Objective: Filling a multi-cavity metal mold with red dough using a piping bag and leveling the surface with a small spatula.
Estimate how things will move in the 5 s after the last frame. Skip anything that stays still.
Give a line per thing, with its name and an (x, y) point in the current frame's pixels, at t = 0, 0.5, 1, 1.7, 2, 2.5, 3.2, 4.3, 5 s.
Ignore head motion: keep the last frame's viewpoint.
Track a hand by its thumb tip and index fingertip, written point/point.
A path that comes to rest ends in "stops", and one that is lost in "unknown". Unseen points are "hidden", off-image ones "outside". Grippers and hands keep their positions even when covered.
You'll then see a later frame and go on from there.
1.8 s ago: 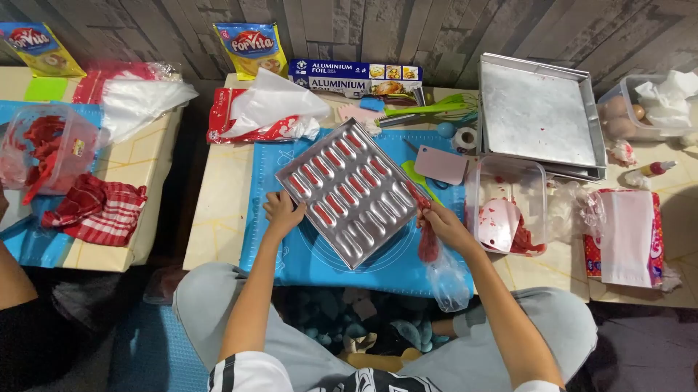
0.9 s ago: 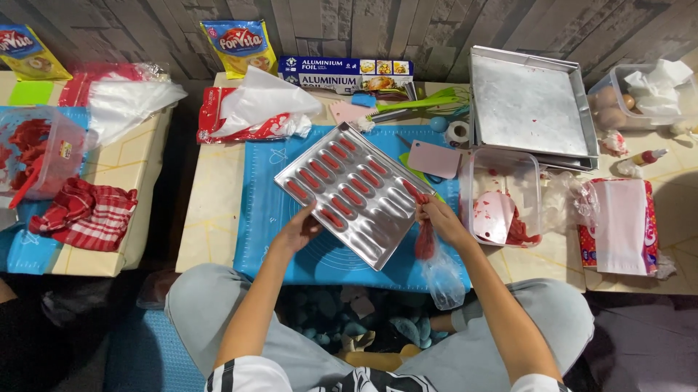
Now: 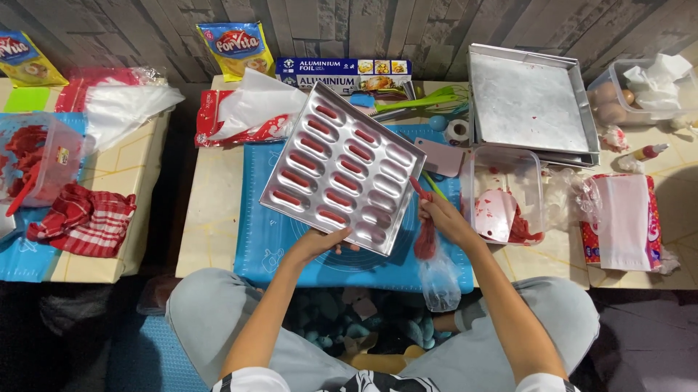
multi-cavity metal mold tray: (342, 171) (334, 154) (337, 151) (345, 147) (340, 149) (340, 150) (352, 157) stops
left hand: (357, 228)/(352, 221) (363, 216)/(353, 230) (371, 214)/(358, 223) (372, 217)/(361, 239) (369, 217)/(359, 232) (368, 214)/(365, 224) (386, 225)/(375, 230) (381, 228)/(375, 229) (380, 223)/(372, 224)
right hand: (423, 200)/(420, 210) (427, 202)/(422, 213) (428, 204)/(416, 211) (432, 203)/(418, 207) (429, 203)/(417, 205) (420, 200)/(421, 207) (391, 220)/(404, 219) stops

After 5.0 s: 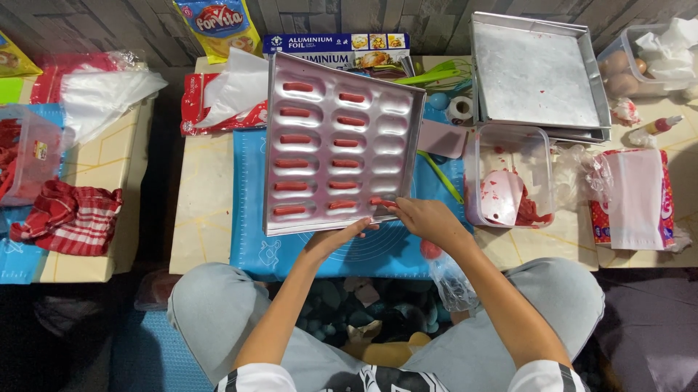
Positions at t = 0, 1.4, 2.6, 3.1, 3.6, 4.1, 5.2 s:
multi-cavity metal mold tray: (342, 144) (340, 143) (334, 145) (359, 154) stops
left hand: (378, 216)/(370, 216) (373, 217)/(362, 213) (371, 215)/(359, 214) (384, 233)/(370, 229) (381, 230)/(364, 234) stops
right hand: (393, 208)/(404, 212) (395, 205)/(409, 215) (417, 203)/(423, 202) (412, 201)/(420, 195) (398, 208)/(411, 210) stops

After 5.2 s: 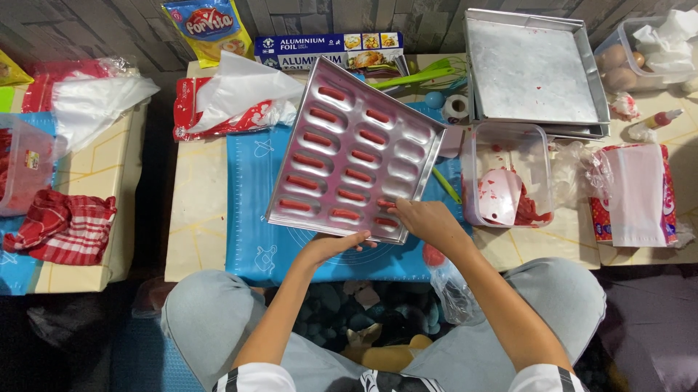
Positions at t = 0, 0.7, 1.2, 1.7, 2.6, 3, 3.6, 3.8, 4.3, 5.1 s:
left hand: (379, 234)/(361, 236) (380, 229)/(362, 234) (381, 230)/(363, 229) (382, 227)/(362, 229) (382, 227)/(366, 231) (383, 226)/(363, 229) (381, 226)/(364, 233) (379, 227)/(362, 233) (381, 228)/(365, 232) (373, 224)/(361, 220)
right hand: (395, 210)/(408, 214) (396, 210)/(409, 213) (397, 209)/(408, 216) (397, 210)/(411, 217) (400, 209)/(414, 218) (400, 206)/(408, 207) (401, 206)/(404, 202) (404, 206)/(403, 201) (404, 208)/(405, 204) (408, 202)/(406, 195)

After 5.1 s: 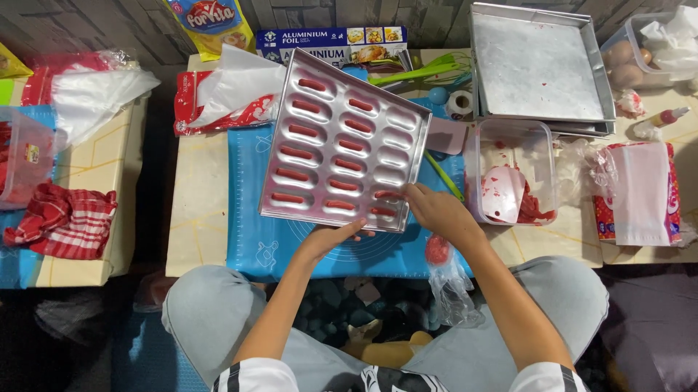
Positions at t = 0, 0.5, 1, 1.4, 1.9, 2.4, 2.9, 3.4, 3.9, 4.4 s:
multi-cavity metal mold tray: (345, 143) (344, 143) (344, 144) (346, 145) (339, 145) (318, 154) (309, 163) (320, 165) stops
clear piping bag of red dough: (437, 249) (437, 250) (437, 252) (437, 253) (437, 246) (434, 242) (424, 232) (434, 224) (430, 216) (412, 206)
left hand: (374, 221)/(362, 217) (371, 220)/(363, 216) (371, 222)/(362, 218) (376, 219)/(367, 216) (365, 217)/(361, 217) (344, 210)/(343, 213) (329, 199)/(331, 225) (340, 227)/(351, 237) (380, 235)/(388, 238) (384, 249)/(378, 229)
right hand: (409, 199)/(408, 192) (418, 197)/(408, 190) (413, 203)/(393, 192) (405, 209)/(383, 197) (414, 200)/(407, 171) (417, 234)/(435, 204) (414, 226)/(418, 218) (424, 185)/(427, 194) (422, 177)/(423, 173) (401, 219)/(410, 190)

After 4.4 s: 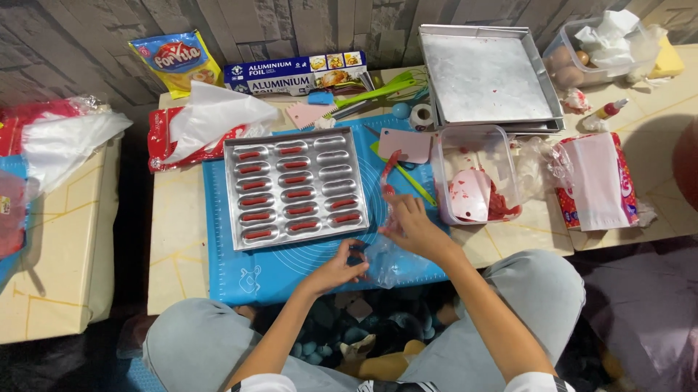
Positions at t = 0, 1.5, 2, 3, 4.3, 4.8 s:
clear piping bag of red dough: (390, 218) (382, 206) (404, 195) stops
rounded pink dough-smeared scraper: (469, 195) (469, 195) (469, 195) (475, 192) (413, 187) (395, 200)
left hand: (369, 263)/(362, 244) (373, 223)/(381, 206) (394, 229)/(384, 202) (393, 244)/(408, 231) (386, 242)/(404, 223) (394, 251)/(403, 240)
right hand: (381, 232)/(386, 203) (389, 205)/(380, 199) (406, 235)/(408, 227) (478, 188)/(480, 157) (427, 189)/(431, 187) (416, 208)/(401, 201)

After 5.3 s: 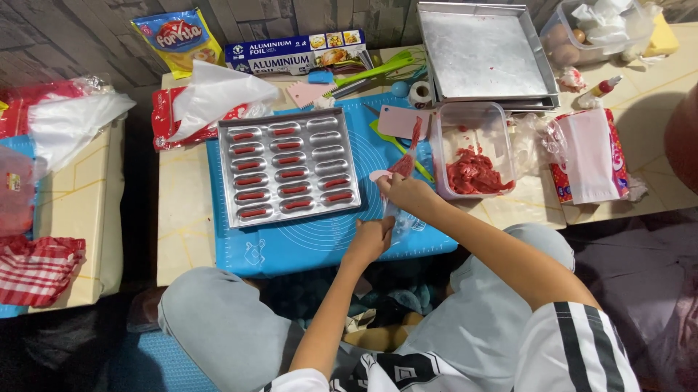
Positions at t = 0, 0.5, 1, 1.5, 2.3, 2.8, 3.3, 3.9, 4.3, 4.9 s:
clear piping bag of red dough: (399, 176) (393, 181) (397, 176) (394, 175) (384, 201) (384, 202) (386, 195) (380, 166) (383, 167) (388, 169)
rounded pink dough-smeared scraper: (384, 177) (390, 162) (383, 180) (380, 177) (376, 179) (376, 178) (391, 162) hidden hidden hidden
left hand: (387, 227)/(394, 228) (381, 230)/(401, 205) (390, 220)/(388, 220) (387, 225)/(383, 233) (379, 254)/(378, 259) (378, 254)/(385, 248) (377, 247)/(384, 236) (381, 222)/(392, 208) (369, 226)/(372, 197) (376, 206)/(385, 194)
right hand: (397, 185)/(387, 177) (405, 170)/(400, 163) (398, 187)/(389, 178) (393, 184)/(384, 175) (392, 184)/(381, 176) (391, 180)/(379, 174) (402, 159)/(391, 156) (409, 184)/(397, 180) (423, 197)/(413, 191) (414, 203)/(409, 179)

